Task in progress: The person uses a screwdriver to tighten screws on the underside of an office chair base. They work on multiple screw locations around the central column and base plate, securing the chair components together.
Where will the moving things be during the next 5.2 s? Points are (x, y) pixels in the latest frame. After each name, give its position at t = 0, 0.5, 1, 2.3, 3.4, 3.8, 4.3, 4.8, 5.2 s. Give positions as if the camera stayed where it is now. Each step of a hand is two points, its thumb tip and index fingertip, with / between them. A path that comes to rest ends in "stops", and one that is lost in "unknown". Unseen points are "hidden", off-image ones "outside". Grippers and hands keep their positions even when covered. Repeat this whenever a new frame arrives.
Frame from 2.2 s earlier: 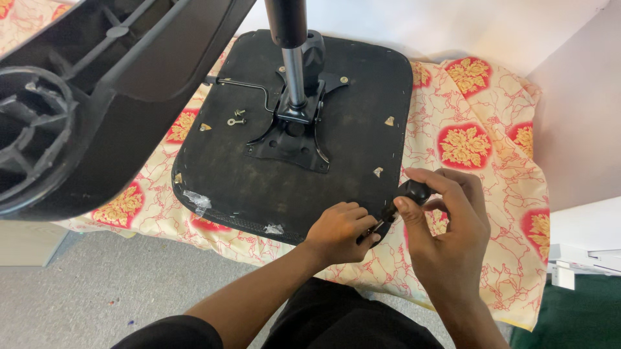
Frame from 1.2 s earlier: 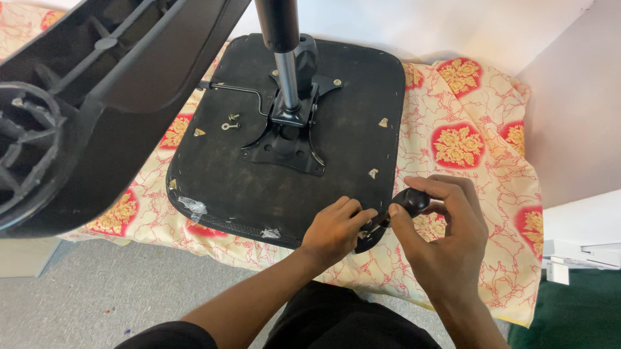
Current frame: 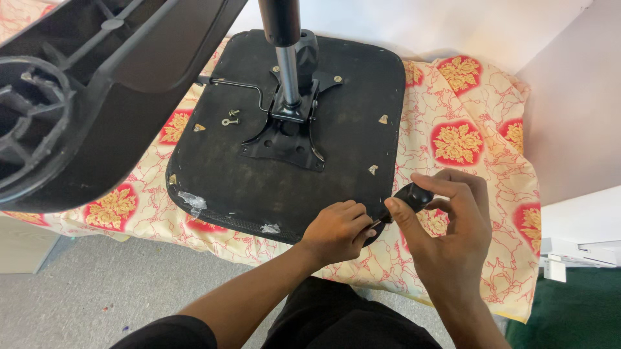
right hand: (392, 202)/(417, 181) (405, 196)/(415, 172) (391, 204)/(410, 183) (404, 199)/(418, 175) (408, 201)/(417, 179) (389, 207)/(411, 191) (407, 203)/(424, 181) (386, 205)/(408, 189) (404, 202)/(415, 182)

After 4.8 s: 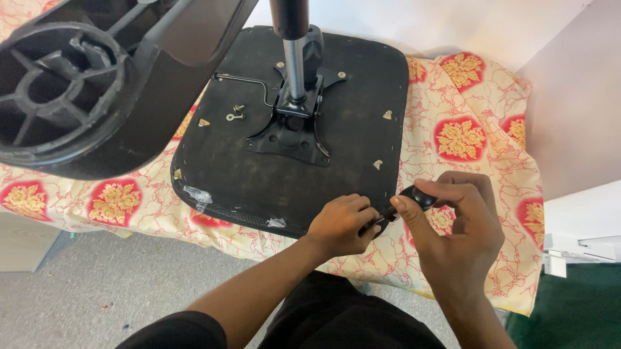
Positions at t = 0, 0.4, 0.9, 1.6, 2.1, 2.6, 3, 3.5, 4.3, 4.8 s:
right hand: (396, 200)/(420, 184) (415, 197)/(427, 177) (417, 195)/(436, 182) (406, 203)/(428, 189) (420, 202)/(436, 175) (401, 203)/(419, 187) (417, 201)/(428, 178) (394, 211)/(418, 186) (412, 202)/(425, 179) (397, 206)/(422, 185)

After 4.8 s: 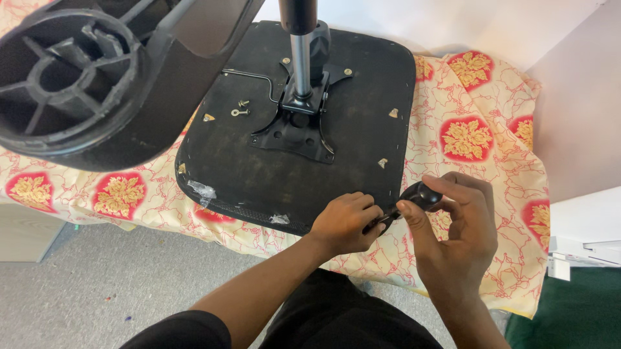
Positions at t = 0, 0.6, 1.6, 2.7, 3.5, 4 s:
black-handled screwdriver: (408, 202) (412, 198) (412, 197) (417, 188) (414, 196) (409, 197)
right hand: (403, 203)/(428, 181) (421, 200)/(438, 174) (422, 197)/(436, 172) (420, 191)/(439, 164) (416, 190)/(433, 173) (411, 197)/(433, 178)

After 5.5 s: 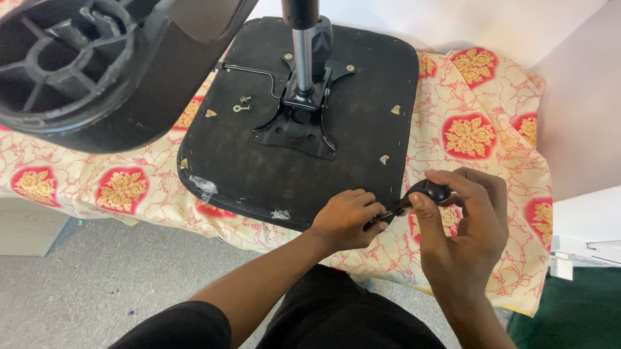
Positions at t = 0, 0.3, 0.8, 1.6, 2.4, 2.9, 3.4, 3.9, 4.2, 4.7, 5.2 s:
right hand: (416, 194)/(436, 176) (425, 194)/(458, 167) (421, 196)/(440, 175) (435, 200)/(453, 181) (417, 203)/(445, 180) (433, 197)/(451, 172) (412, 192)/(433, 172) (426, 188)/(439, 166) (406, 196)/(437, 174) (428, 186)/(442, 162) (417, 187)/(441, 170)

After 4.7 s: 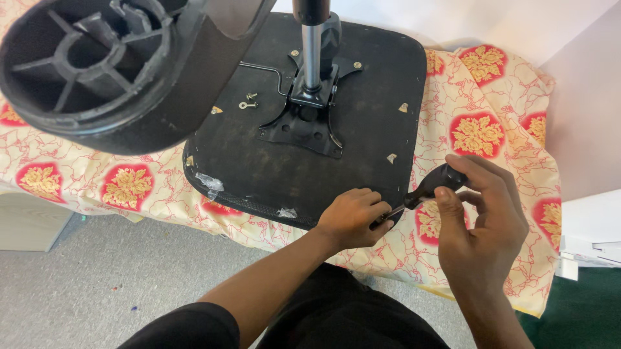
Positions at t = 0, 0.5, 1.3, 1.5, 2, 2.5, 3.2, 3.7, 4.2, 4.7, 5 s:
black-handled screwdriver: (427, 188) (430, 193) (423, 197) (419, 198) (423, 195) (422, 197) (419, 191) (427, 187) (422, 188) (421, 190) (428, 193)
right hand: (440, 184)/(454, 159) (429, 184)/(454, 167) (417, 197)/(440, 174) (416, 197)/(439, 180) (435, 196)/(451, 171) (415, 196)/(447, 174) (408, 196)/(437, 163) (432, 190)/(457, 159) (420, 187)/(440, 163) (406, 191)/(439, 162) (421, 192)/(457, 162)

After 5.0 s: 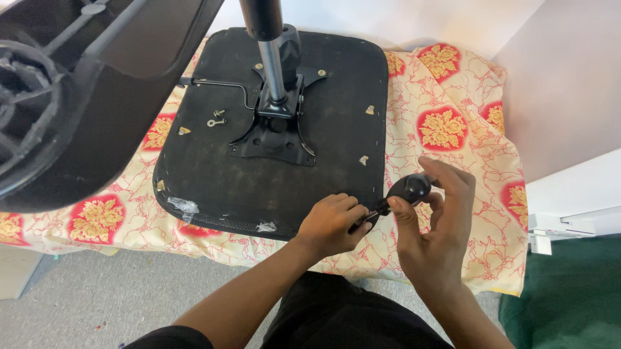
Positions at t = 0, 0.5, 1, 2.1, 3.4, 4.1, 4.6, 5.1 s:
black-handled screwdriver: (398, 196) (389, 196) (397, 189) (380, 190) (389, 196) (392, 193) stops
left hand: (368, 225)/(364, 216) (367, 224)/(361, 217) (367, 224)/(362, 216) (367, 224)/(359, 216) (367, 222)/(361, 215) (354, 207)/(360, 199) (362, 208)/(354, 210) (365, 225)/(363, 213)
right hand: (392, 196)/(421, 164) (381, 200)/(405, 175) (400, 190)/(413, 166) (380, 198)/(392, 171) (380, 194)/(403, 174) (391, 190)/(406, 170) (393, 189)/(410, 170) (386, 188)/(410, 175)

